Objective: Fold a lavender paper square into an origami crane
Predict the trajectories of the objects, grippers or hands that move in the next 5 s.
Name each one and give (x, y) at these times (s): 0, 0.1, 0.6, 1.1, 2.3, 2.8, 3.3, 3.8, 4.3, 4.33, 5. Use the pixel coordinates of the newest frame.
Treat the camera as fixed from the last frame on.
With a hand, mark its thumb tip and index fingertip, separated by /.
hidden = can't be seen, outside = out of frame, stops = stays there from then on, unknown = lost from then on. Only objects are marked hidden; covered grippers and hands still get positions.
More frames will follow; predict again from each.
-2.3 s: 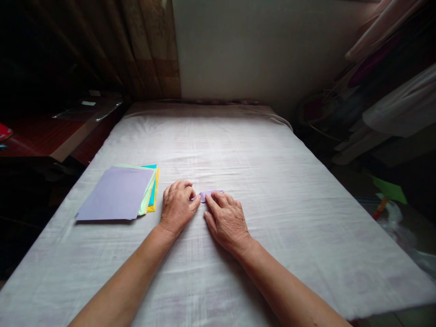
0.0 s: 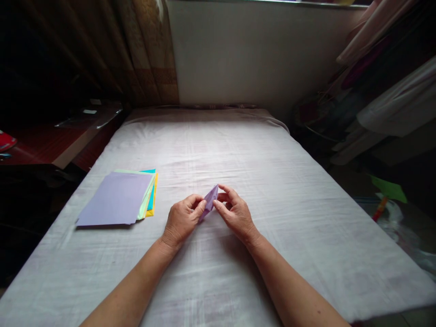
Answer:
lavender origami crane: (210, 200) (211, 206) (209, 207) (209, 208) (209, 208) (209, 211) (208, 209) (209, 212) (209, 210) stops
left hand: (205, 202)/(206, 205) (207, 206)/(208, 206) (204, 208)/(205, 202) (205, 209)/(205, 206) (202, 211)/(207, 210) (202, 212)/(208, 212) (200, 216)/(208, 211) (198, 220)/(210, 213) (197, 226)/(211, 219) (197, 227)/(211, 220) (196, 231)/(211, 225)
right hand: (215, 201)/(217, 186) (216, 202)/(216, 188) (213, 203)/(210, 193) (212, 205)/(209, 192) (215, 209)/(210, 211) (216, 212)/(210, 211) (216, 213)/(209, 213) (218, 217)/(208, 210) (216, 219)/(209, 212) stops

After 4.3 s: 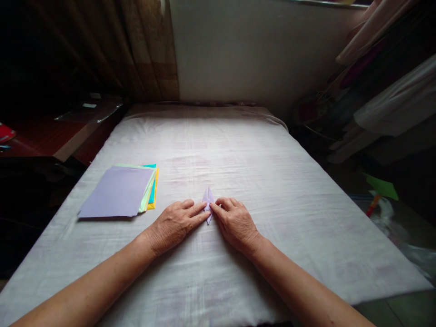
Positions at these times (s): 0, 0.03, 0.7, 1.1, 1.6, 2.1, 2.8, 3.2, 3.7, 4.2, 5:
lavender origami crane: (208, 203) (208, 204) (208, 202) (208, 204) (211, 203) (213, 205) (215, 208) (211, 184) (208, 193) (208, 191) (208, 197)
left hand: (197, 219)/(211, 213) (198, 220)/(211, 213) (196, 223)/(210, 218) (192, 218)/(211, 218) (203, 208)/(208, 203) (206, 210)/(208, 201) (212, 208)/(211, 207) (207, 189)/(208, 188) (203, 196)/(207, 194) (204, 197)/(207, 197) (206, 202)/(207, 197)
right hand: (216, 213)/(209, 206) (216, 213)/(209, 205) (216, 215)/(208, 206) (216, 213)/(208, 207) (214, 208)/(210, 200) (217, 212)/(210, 200) (223, 205)/(218, 189) (217, 192)/(213, 179) (217, 197)/(209, 190) (217, 191)/(211, 193) (214, 202)/(208, 198)

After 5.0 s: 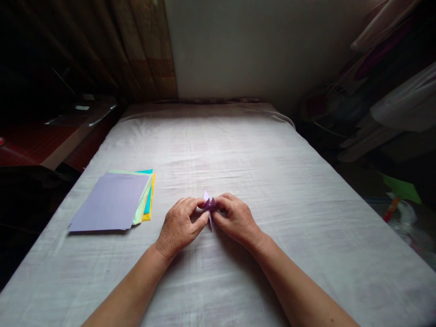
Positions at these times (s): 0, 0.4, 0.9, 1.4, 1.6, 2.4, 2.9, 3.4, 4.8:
left hand: (206, 213)/(207, 207) (205, 211)/(208, 208) (202, 210)/(206, 209) (205, 208)/(207, 205) (203, 208)/(206, 207) (204, 207)/(205, 204) (203, 204)/(203, 199) (209, 209)/(211, 205) (210, 212)/(213, 206)

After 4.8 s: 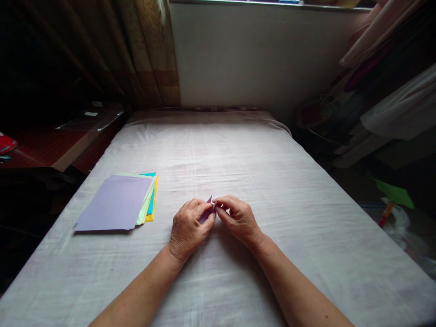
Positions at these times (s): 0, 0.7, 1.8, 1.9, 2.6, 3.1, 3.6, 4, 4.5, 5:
right hand: (218, 207)/(212, 205) (219, 207)/(213, 208) (217, 208)/(211, 210) (218, 209)/(211, 210) (216, 209)/(208, 208) (213, 209)/(209, 209) (212, 208)/(209, 214) stops

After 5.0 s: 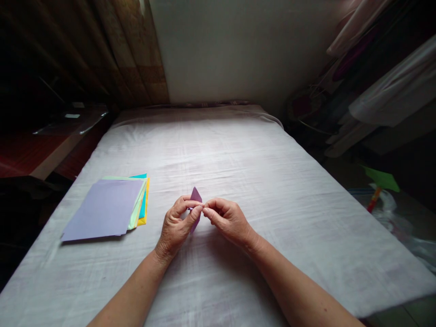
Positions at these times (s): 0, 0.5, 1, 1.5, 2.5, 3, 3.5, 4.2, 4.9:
lavender origami crane: (196, 205) (198, 208) (198, 210) (203, 205) (208, 206) (208, 205) (212, 196) (253, 134) (250, 132)
left hand: (201, 207)/(203, 208) (202, 206)/(204, 205) (204, 207)/(204, 210) (204, 210)/(200, 199) (198, 208)/(196, 192) (195, 207)/(193, 190) (185, 198)/(180, 183) (173, 191)/(167, 181) (174, 192)/(169, 184)
right hand: (204, 210)/(203, 216) (206, 207)/(206, 212) (210, 208)/(210, 215) (213, 202)/(209, 206) (218, 194)/(221, 205) (221, 193)/(222, 204) (225, 186)/(226, 195) (260, 130)/(261, 133) (258, 128)/(260, 132)

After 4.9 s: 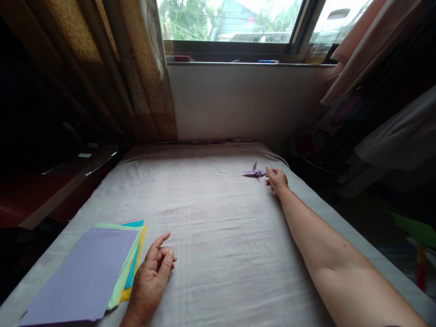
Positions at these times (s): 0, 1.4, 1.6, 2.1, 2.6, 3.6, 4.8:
flat lavender paper square: (83, 274) (83, 274) (83, 274) (83, 274) (88, 273) (101, 267) (92, 273)
left hand: (173, 251)/(168, 235) (174, 266)/(180, 258) (130, 277)/(127, 264) (97, 297)/(103, 285) (83, 297)/(89, 291) (83, 295)/(82, 282) (89, 297)/(92, 287)
right hand: (264, 168)/(267, 171) (240, 226)/(237, 222) (238, 236)/(234, 233) stops

